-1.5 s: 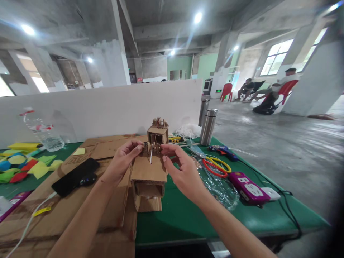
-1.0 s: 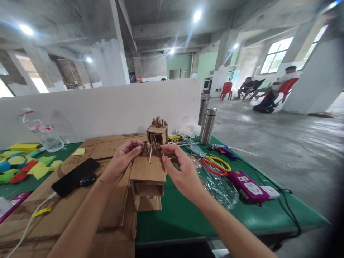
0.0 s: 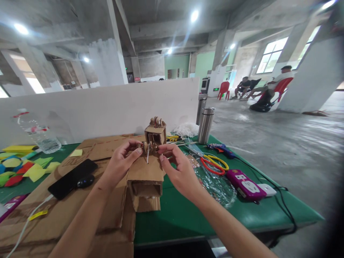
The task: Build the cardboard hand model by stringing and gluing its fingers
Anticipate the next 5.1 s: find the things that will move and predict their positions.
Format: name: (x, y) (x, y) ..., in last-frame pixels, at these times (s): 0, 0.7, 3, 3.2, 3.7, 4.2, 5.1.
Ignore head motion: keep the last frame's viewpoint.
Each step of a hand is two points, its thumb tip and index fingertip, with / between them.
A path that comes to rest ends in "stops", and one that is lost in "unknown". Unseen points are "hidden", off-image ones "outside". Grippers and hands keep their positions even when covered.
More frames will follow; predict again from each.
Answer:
cardboard hand model with white string: (146, 172) (145, 171) (144, 175) (142, 177) (136, 179) stops
blue hot glue gun: (224, 150) (224, 150) (248, 161) (223, 181) (170, 190) (163, 187) (165, 186)
left hand: (143, 149)/(142, 146) (142, 147)/(141, 143) (130, 156)/(128, 159) (128, 160)/(127, 165) (127, 162)/(126, 168) stops
right hand: (161, 157)/(158, 150) (161, 155)/(156, 150) (224, 160)/(232, 173) (204, 182)/(199, 187) (153, 200)/(169, 205) (151, 193)/(169, 203) (152, 191)/(167, 201)

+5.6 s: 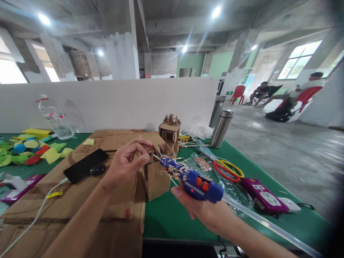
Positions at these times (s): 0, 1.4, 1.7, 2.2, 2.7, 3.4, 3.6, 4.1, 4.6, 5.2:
right hand: (172, 187)/(191, 208) (171, 192)/(191, 205) (171, 194)/(192, 206) (170, 194)/(193, 206) (170, 192)/(193, 205) (170, 191)/(193, 204) (168, 191)/(191, 205) (168, 195)/(193, 209) (169, 196)/(194, 207) (173, 192)/(181, 196)

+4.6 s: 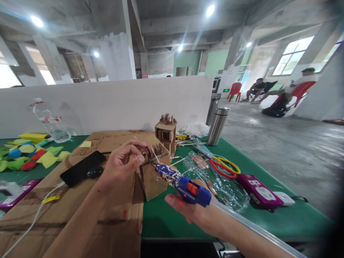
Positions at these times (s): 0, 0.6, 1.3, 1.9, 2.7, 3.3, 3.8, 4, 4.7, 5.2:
blue hot glue gun: (184, 186) (185, 184) (190, 183) (202, 173) (201, 171) (199, 171) (198, 170) (198, 171) (198, 172) (197, 174)
left hand: (144, 155)/(141, 162) (144, 156)/(141, 162) (144, 155)/(140, 161) (141, 137)/(147, 139) (165, 143)/(166, 147) (164, 143)/(164, 149) stops
right hand: (163, 196)/(188, 206) (167, 192)/(176, 196) (171, 190)/(178, 196) (184, 178)/(189, 186) (181, 174)/(188, 182) (178, 174)/(190, 184) (177, 174)/(187, 183) (177, 174)/(187, 183) (177, 177)/(190, 186) (177, 176)/(190, 187)

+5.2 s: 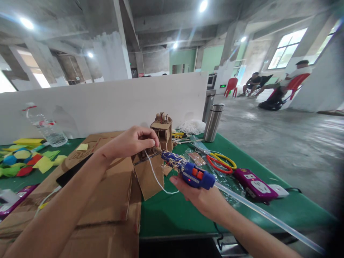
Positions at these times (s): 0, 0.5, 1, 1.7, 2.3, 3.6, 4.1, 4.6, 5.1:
blue hot glue gun: (190, 172) (189, 172) (189, 174) (180, 181) (227, 146) hidden (237, 149) (234, 150) (232, 150)
left hand: (156, 143)/(157, 149) (157, 144)/(156, 149) (157, 144)/(157, 149) (157, 143)/(156, 148) (155, 144)/(155, 148) (129, 134)/(128, 136) (122, 132)/(111, 126) (114, 142)/(112, 138) (124, 149)/(120, 139)
right hand: (170, 175)/(184, 185) (171, 178)/(184, 186) (172, 178)/(182, 185) (179, 181)/(181, 185) (210, 149)/(215, 159) unknown

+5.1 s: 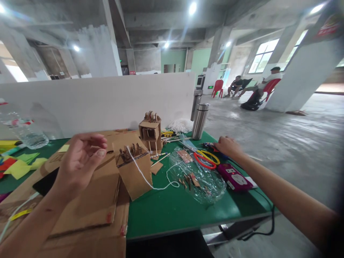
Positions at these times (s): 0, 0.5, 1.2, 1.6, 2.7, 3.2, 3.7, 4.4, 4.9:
left hand: (107, 150)/(103, 140) (110, 151)/(108, 140) (112, 151)/(108, 141) (112, 158)/(106, 157) (110, 164)/(119, 165) (122, 167)/(129, 168) (122, 169)/(129, 172) (123, 169)/(119, 146) (124, 168)/(122, 147)
right hand: (214, 144)/(216, 142) (193, 143)/(193, 140) (178, 133)/(183, 133) (167, 154)/(168, 162) (150, 165)/(151, 168) (135, 169)/(138, 175) (129, 180)/(142, 184) (141, 159)/(138, 160) (140, 160)/(140, 166)

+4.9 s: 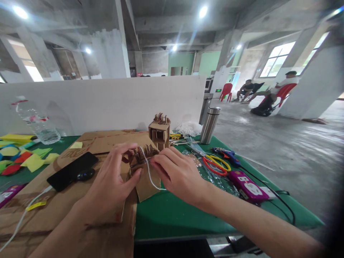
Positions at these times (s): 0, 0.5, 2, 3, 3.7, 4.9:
left hand: (137, 167)/(136, 146) (136, 166)/(135, 146) (170, 199)/(170, 192) (157, 199)/(154, 214) (169, 198)/(173, 207) (186, 255)/(161, 247)
right hand: (154, 161)/(153, 167) (155, 231)/(153, 238) (172, 191)/(162, 187) (177, 195)/(167, 184) (174, 207)/(166, 206) (174, 243)/(180, 254)

